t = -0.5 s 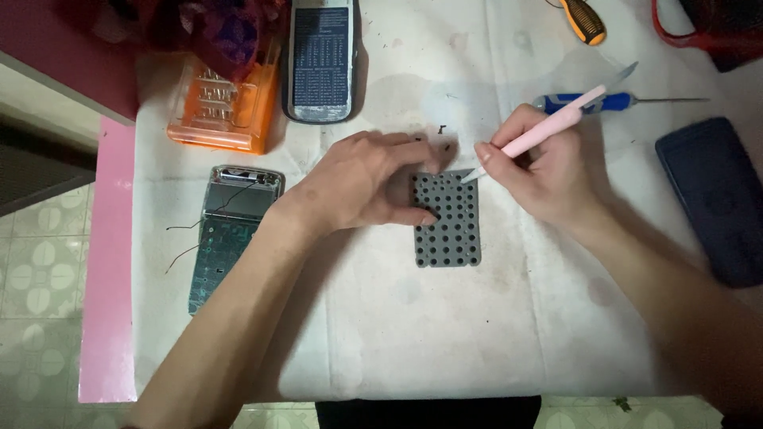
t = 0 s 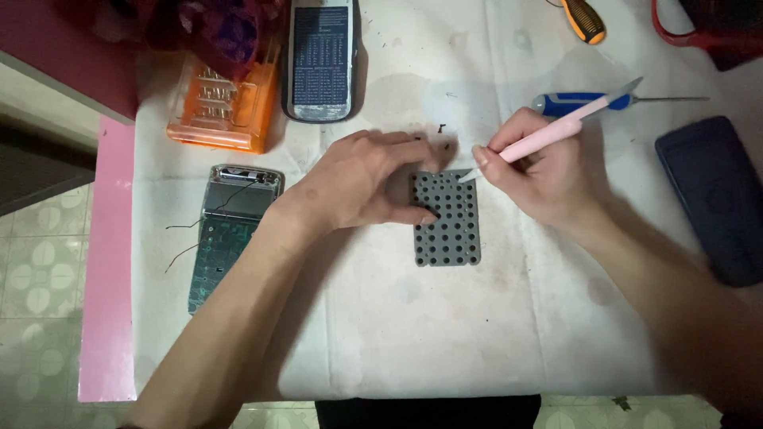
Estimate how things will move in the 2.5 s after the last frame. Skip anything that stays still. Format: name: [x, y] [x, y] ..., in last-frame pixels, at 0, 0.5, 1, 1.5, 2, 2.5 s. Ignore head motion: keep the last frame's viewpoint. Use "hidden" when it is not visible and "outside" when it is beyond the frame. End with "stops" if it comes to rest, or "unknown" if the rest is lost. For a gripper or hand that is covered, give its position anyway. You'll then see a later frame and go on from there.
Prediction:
pink pen-shaped tool: [550, 132] [538, 149] [540, 145] [544, 131] [541, 140] [552, 141]

